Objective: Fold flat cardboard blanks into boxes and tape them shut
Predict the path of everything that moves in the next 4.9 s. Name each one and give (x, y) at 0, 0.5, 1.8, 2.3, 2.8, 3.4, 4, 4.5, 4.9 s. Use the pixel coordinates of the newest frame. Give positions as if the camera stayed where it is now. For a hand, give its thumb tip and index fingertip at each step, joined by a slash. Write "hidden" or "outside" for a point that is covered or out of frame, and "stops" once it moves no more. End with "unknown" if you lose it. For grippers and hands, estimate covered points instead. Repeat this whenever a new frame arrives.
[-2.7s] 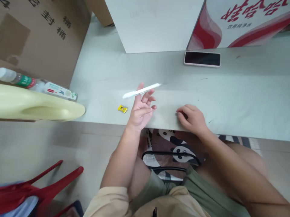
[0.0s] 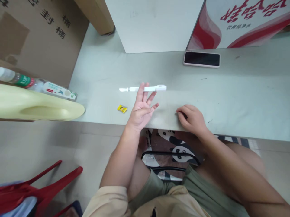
white utility knife: (143, 89) (141, 92) (84, 67) (72, 48) (61, 31) (68, 32) (150, 74) (267, 134) (286, 127)
small brown cardboard box: (97, 16) (97, 16) (97, 16) (70, 39) (61, 47) (69, 53) (181, 92) (194, 98) (222, 105)
left hand: (155, 110)/(144, 82) (144, 105)/(141, 87) (97, 103)/(95, 96) (94, 102)/(95, 97) (96, 102)/(98, 98) (98, 101)/(99, 99) (101, 94)/(112, 85) (128, 101)/(143, 85) (153, 101)/(154, 104)
right hand: (179, 113)/(176, 114) (179, 114)/(176, 115) (93, 77)/(92, 78) unknown

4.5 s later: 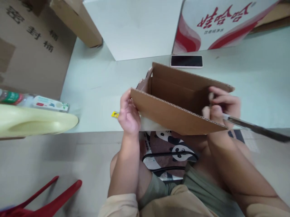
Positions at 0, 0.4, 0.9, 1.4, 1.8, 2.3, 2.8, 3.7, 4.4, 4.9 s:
white utility knife: (242, 125) (258, 118) (246, 118) (268, 109) (286, 102) outside outside hidden (283, 113) (269, 115)
small brown cardboard box: (179, 99) (180, 103) (172, 107) (177, 100) (185, 104) (188, 107) (192, 105) (164, 84) (185, 86) (190, 90)
left hand: (118, 108)/(132, 92) (142, 106)/(145, 108) (148, 119)/(146, 119) (166, 114)/(153, 115) (172, 103)/(159, 100) (167, 99)/(157, 91) unknown
right hand: (215, 106)/(212, 104) (221, 105)/(215, 106) (230, 110)/(220, 111) unknown

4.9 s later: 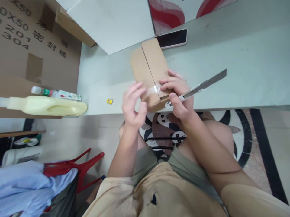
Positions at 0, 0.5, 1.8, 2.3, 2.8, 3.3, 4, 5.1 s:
white utility knife: (196, 90) (204, 68) (190, 95) (187, 96) (190, 98) (187, 99) (185, 104) (175, 104)
small brown cardboard box: (152, 74) (150, 78) (158, 69) (158, 69) (158, 69) (159, 69) (162, 65) (162, 65)
left hand: (146, 102)/(146, 90) (149, 105)/(152, 94) (177, 97)/(168, 86) (177, 99)/(168, 87) (176, 99)/(168, 88) (178, 98)/(169, 88) (173, 96)/(172, 87) (168, 96)/(172, 85)
right hand: (171, 95)/(160, 93) (207, 69)/(195, 75) (179, 94)/(176, 92) (187, 94)/(174, 92) (190, 97)/(173, 94) (179, 99)/(172, 94) (176, 94)/(170, 94) (164, 96)/(163, 93)

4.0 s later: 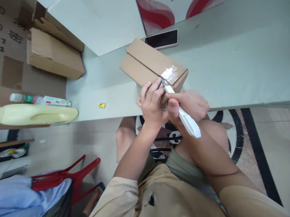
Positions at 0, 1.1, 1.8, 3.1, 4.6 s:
white utility knife: (179, 108) (169, 109) (199, 96) (172, 87) (170, 91)
small brown cardboard box: (153, 68) (153, 68) (152, 71) (133, 84) (130, 116)
left hand: (166, 100)/(165, 90) (162, 100)/(166, 88) (167, 102)/(163, 93) (125, 113)/(116, 109) (106, 115)/(115, 112)
right hand: (169, 99)/(163, 99) (157, 101)/(155, 98) (175, 102)/(174, 95) (153, 98)/(163, 80) (158, 99)/(161, 89)

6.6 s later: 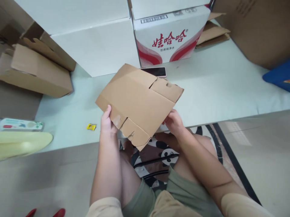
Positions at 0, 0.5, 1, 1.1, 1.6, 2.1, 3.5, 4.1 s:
small brown cardboard box: (138, 104) (161, 93) outside outside (201, 41) stops
small brown cardboard box: (37, 71) (37, 71) (37, 71) (37, 71) (37, 71) (37, 71) (86, 81) (137, 104)
left hand: (109, 104)/(113, 103) (103, 103)/(115, 103) (106, 104)/(116, 103) (105, 103)/(116, 103) (96, 105)/(107, 106) (75, 117)/(80, 117) (58, 129)/(62, 132) (56, 119)/(71, 108)
right hand: (163, 114)/(161, 118) (189, 107)/(191, 112) unknown

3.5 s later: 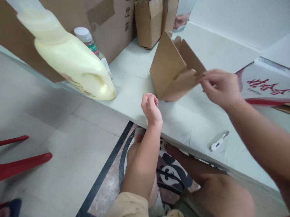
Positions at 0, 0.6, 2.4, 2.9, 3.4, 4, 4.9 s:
small brown cardboard box: (176, 68) (217, 119) (204, 113) (208, 111) (208, 110) (198, 117) (205, 121)
left hand: (151, 94)/(155, 100) (195, 93)/(198, 91) (203, 96)/(193, 100) (207, 100)/(193, 101) (207, 99)/(194, 101) (202, 102)/(191, 102) (208, 107)/(205, 101)
right hand: (201, 82)/(195, 86) (252, 144)/(262, 137) (251, 140)/(254, 130) (249, 140)/(256, 127) (251, 141)/(257, 127) (250, 139)/(249, 129) (248, 146)/(247, 136)

